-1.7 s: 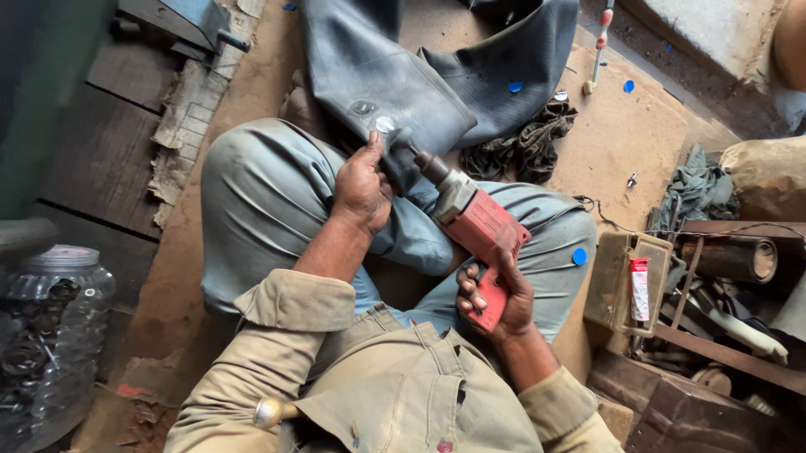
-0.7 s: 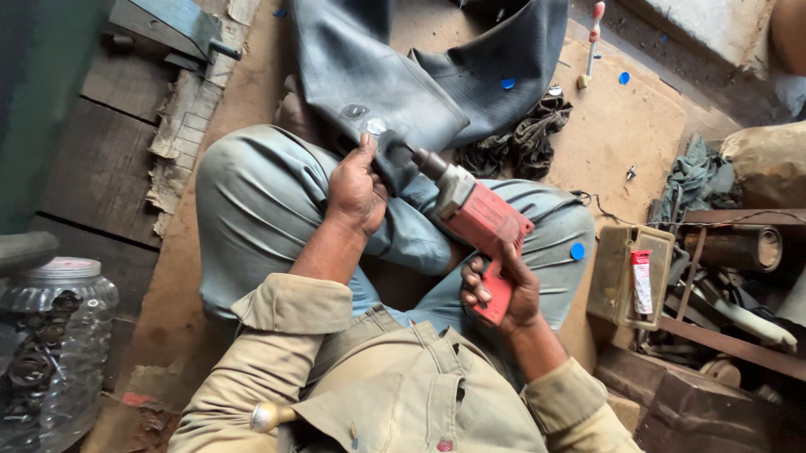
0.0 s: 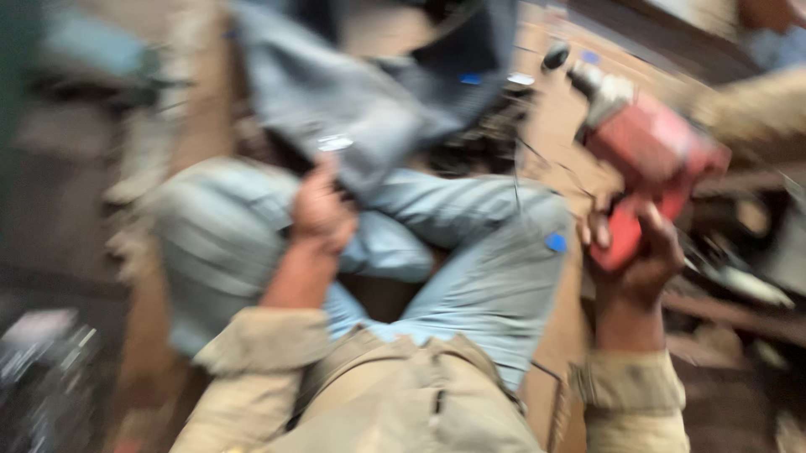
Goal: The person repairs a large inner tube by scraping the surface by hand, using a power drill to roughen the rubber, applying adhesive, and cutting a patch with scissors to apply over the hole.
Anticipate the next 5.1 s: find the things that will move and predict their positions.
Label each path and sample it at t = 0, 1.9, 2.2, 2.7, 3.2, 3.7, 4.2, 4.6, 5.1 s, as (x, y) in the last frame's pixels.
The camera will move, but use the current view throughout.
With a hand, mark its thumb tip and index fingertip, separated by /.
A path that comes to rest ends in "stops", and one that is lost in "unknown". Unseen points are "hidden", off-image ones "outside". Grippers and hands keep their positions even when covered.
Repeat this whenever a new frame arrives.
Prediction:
red power drill: (645, 148) hidden hidden hidden hidden hidden hidden hidden outside
large black rubber inner tube: (359, 91) (387, 95) (384, 74) (387, 88) (395, 109) (396, 110) (398, 109) (401, 108) (445, 100)
left hand: (322, 147)/(341, 150) (340, 156)/(371, 156) (331, 143)/(398, 148) (364, 159)/(374, 157) (408, 206)/(402, 180) (413, 205)/(412, 188) (409, 209)/(409, 189) (411, 214)/(411, 195) (393, 200)/(400, 190)
right hand: (649, 211)/(623, 197) (617, 187)/(632, 163) (502, 121)/(506, 95) (443, 134)/(460, 121) (426, 133)/(443, 125) (439, 125)/(448, 128) (438, 124)/(448, 128) (441, 131)/(450, 136) (513, 159)/(544, 139)

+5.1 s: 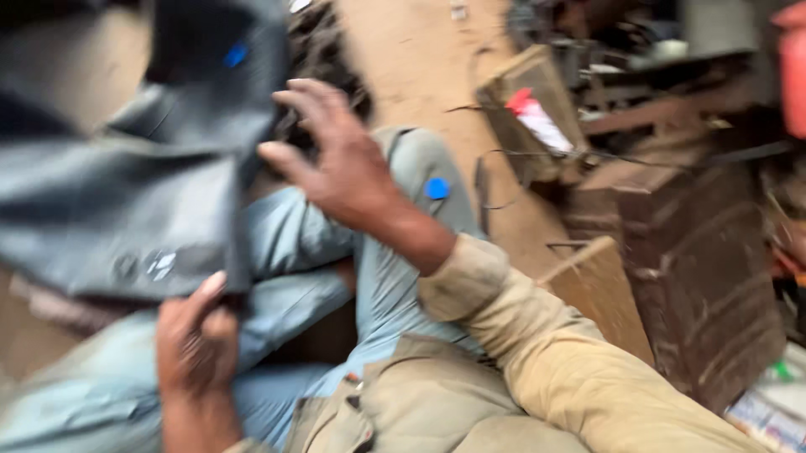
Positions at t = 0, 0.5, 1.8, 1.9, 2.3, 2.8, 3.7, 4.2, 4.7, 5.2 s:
large black rubber inner tube: (145, 170) (131, 132) stops
red and white adhesive tube: (538, 121) (546, 116) (520, 159) (523, 150) (624, 95) (594, 99) (582, 106) stops
olive box with hinged lid: (531, 116) (531, 116) (531, 116) (550, 125) (557, 109) (588, 117) (604, 119) stops
black printed patch sheet: hidden hidden hidden hidden (568, 156) (568, 156) (570, 145) (723, 103) (501, 129) (379, 219)
left hand: (213, 286)/(216, 267) (56, 356)/(28, 340) (40, 267)/outside (39, 266)/outside (54, 261)/outside (76, 260)/(5, 250) (232, 316)/(156, 291) (373, 350)/(350, 302) (395, 283)/(365, 240) (359, 240)/(348, 224)
right hand: (282, 160)/(295, 111) (540, 141)/(563, 114) (518, 179)/(527, 169) (521, 173)/(532, 163) (607, 113)/(627, 108) (583, 120)/(617, 104) (565, 145)/(569, 146) (695, 101)/(696, 86) (509, 130)/(509, 128) (525, 163)/(520, 156)

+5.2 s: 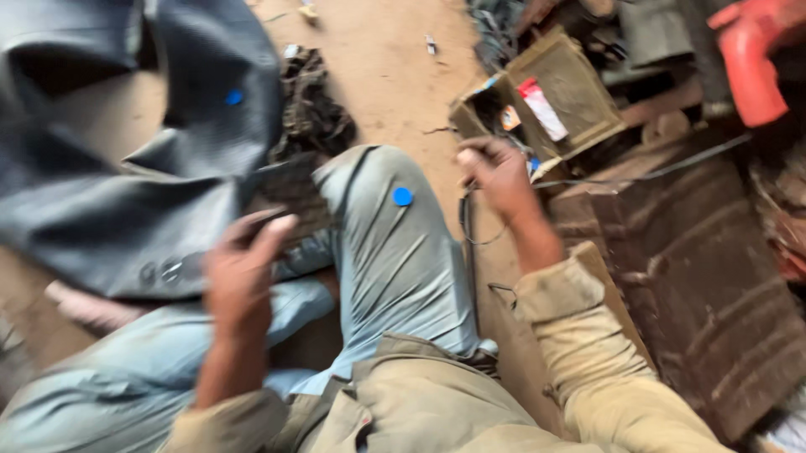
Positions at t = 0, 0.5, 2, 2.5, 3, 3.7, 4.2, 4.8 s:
black printed patch sheet: (290, 199) (230, 221) (227, 246) (230, 238) (45, 255) (28, 272) (4, 292) outside
large brass-handled scissors: hidden hidden hidden hidden (543, 8) (322, 293) (355, 277) (373, 256)
left hand: (285, 224)/(281, 214) (219, 259)/(200, 242) (201, 282)/(191, 276) (209, 268)/(199, 256) (37, 297)/(11, 285) (65, 286)/(44, 275) (68, 295)/(22, 273) (24, 299)/(19, 296)
right hand: (466, 154)/(463, 149) (536, 151)/(537, 147) (547, 111)/(561, 108) (515, 88)/(528, 75) (533, 21)/(538, 26) (338, 308)/(313, 279) (401, 283)/(390, 260) (406, 288)/(415, 258)

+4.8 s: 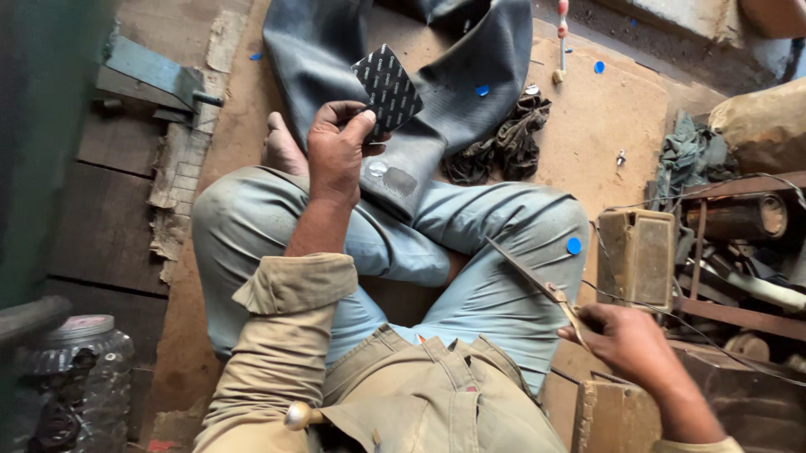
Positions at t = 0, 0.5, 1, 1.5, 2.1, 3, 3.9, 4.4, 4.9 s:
black printed patch sheet: (387, 91) (408, 98) (455, 121) (440, 130) (420, 106) (428, 139) (415, 151) (415, 150) (413, 159)
large brass-handled scissors: (549, 289) (488, 171) (541, 112) (522, 119) (488, 181) (449, 173) (436, 182) stops
left hand: (370, 113)/(365, 108) (381, 114)/(384, 112) (409, 123)/(412, 123) (421, 124)/(426, 115) (405, 120)/(395, 97) (426, 145)/(414, 138) (428, 133)/(425, 131) (426, 132)/(423, 130) (425, 139)/(432, 126)
right hand: (563, 334)/(581, 319) (453, 216)/(449, 220) (486, 142)/(491, 134) (475, 148)/(471, 145) (457, 212)/(450, 228) (432, 198)/(430, 217) (423, 209)/(422, 231) (424, 210)/(429, 235) (420, 209)/(421, 232)

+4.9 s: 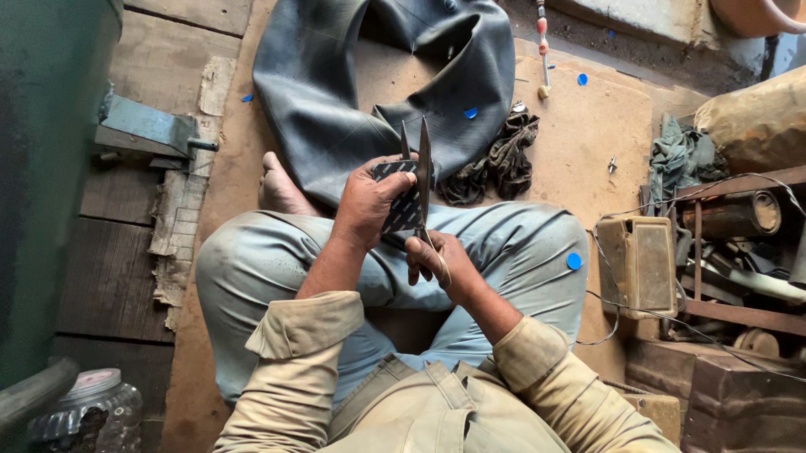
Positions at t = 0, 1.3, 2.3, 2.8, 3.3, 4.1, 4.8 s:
black printed patch sheet: (401, 195) (396, 202) (366, 172) (370, 173) (421, 191) (617, 274) (680, 313)
large brass-handled scissors: (422, 201) (419, 201) (490, 260) stops
small blue rectangular patch piece: hidden hidden (444, 199) (544, 214) (642, 229) (645, 307) (753, 357)
thin dark power cord: (636, 311) (636, 311) (636, 311) (636, 311) (636, 311) (646, 346) (778, 369)
left hand: (411, 175)/(417, 161) (400, 172)/(409, 168) (368, 161)/(363, 150) (367, 157)/(364, 151) (415, 175)/(413, 167) (623, 253)/(618, 249) (695, 296)/(683, 290)
right hand: (411, 243)/(415, 263) (425, 237)/(418, 266) (473, 231)/(472, 225) (431, 207)/(438, 200) (629, 242)/(636, 237) (656, 315)/(663, 317) (756, 363)/(758, 369)

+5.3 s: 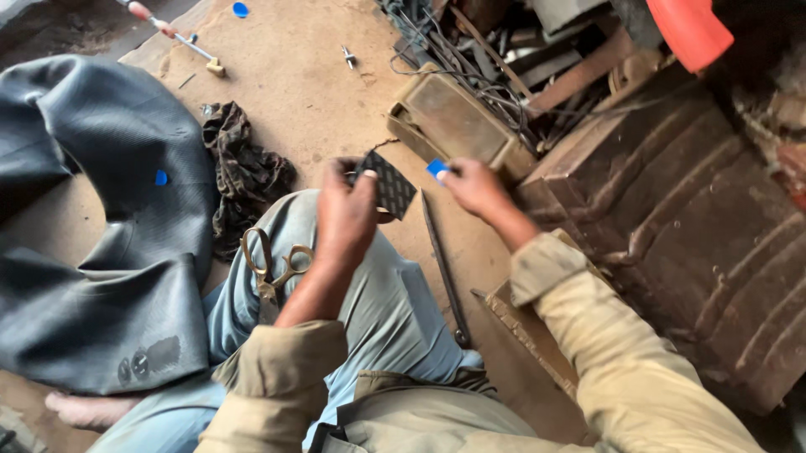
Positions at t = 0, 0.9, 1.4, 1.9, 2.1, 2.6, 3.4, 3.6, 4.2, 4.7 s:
red and white adhesive tube: hidden (424, 144) (424, 144) (409, 127) (405, 119) (306, 224) (169, 401) (111, 421) stops
olive box with hinged lid: (458, 126) (444, 115) (446, 124) (431, 122) (433, 113) (398, 154) stops
large brass-handled scissors: (268, 289) (268, 289) (268, 289) (268, 289) (268, 289) (268, 289) (268, 289) (268, 289) (254, 308) (288, 288)
small blue rectangular patch piece: (437, 169) (474, 116) (479, 118) (440, 126) (428, 129) (387, 184) (316, 285) (297, 312) (168, 423) (116, 433)
left hand: (370, 170)/(365, 165) (317, 255)/(310, 242) (378, 168)/(361, 126) (114, 386)/(90, 365) (80, 447)/(56, 433) outside (188, 425)/(169, 399) (193, 414)/(180, 384) (136, 438)/(145, 420) outside/(79, 445)
right hand: (439, 173)/(446, 165) (476, 119)/(474, 112) (477, 127)/(478, 121) (431, 151)/(433, 136) (432, 139)/(438, 125) (388, 198)/(377, 190) (306, 329)/(298, 315) (294, 324)/(286, 316) (211, 350)/(185, 345) (246, 320)/(249, 311)

